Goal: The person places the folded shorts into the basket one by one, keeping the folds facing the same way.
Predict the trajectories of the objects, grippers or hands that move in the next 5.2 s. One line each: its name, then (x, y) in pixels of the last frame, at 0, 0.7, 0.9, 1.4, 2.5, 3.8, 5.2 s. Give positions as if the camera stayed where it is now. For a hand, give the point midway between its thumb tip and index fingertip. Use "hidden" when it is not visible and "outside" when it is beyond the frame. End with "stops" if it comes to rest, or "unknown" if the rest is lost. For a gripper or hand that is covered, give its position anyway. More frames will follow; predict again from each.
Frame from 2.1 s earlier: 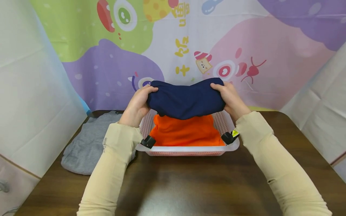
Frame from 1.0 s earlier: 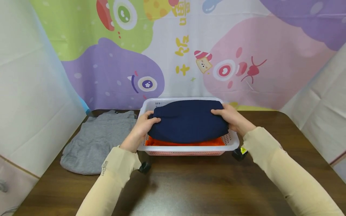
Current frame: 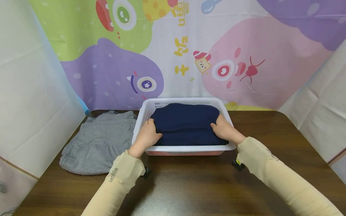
left hand: (158, 125) (166, 132) (167, 134) (166, 136) (162, 135) (158, 134) (116, 126)
right hand: (211, 116) (202, 121) (201, 123) (200, 125) (205, 135) (200, 137) (155, 159)

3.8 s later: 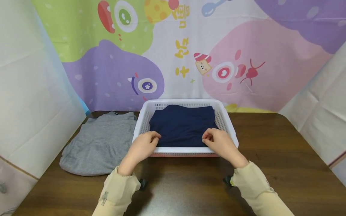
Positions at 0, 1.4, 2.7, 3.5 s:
left hand: (159, 136) (117, 127) (83, 141) (78, 142)
right hand: (200, 138) (155, 160) (136, 161) (132, 158)

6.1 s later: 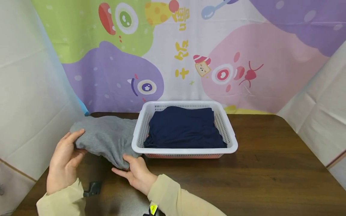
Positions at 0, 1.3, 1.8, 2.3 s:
gray folded shorts: (107, 137) (92, 127) (100, 118) hidden
right hand: (126, 149) (123, 132) (137, 114) unknown

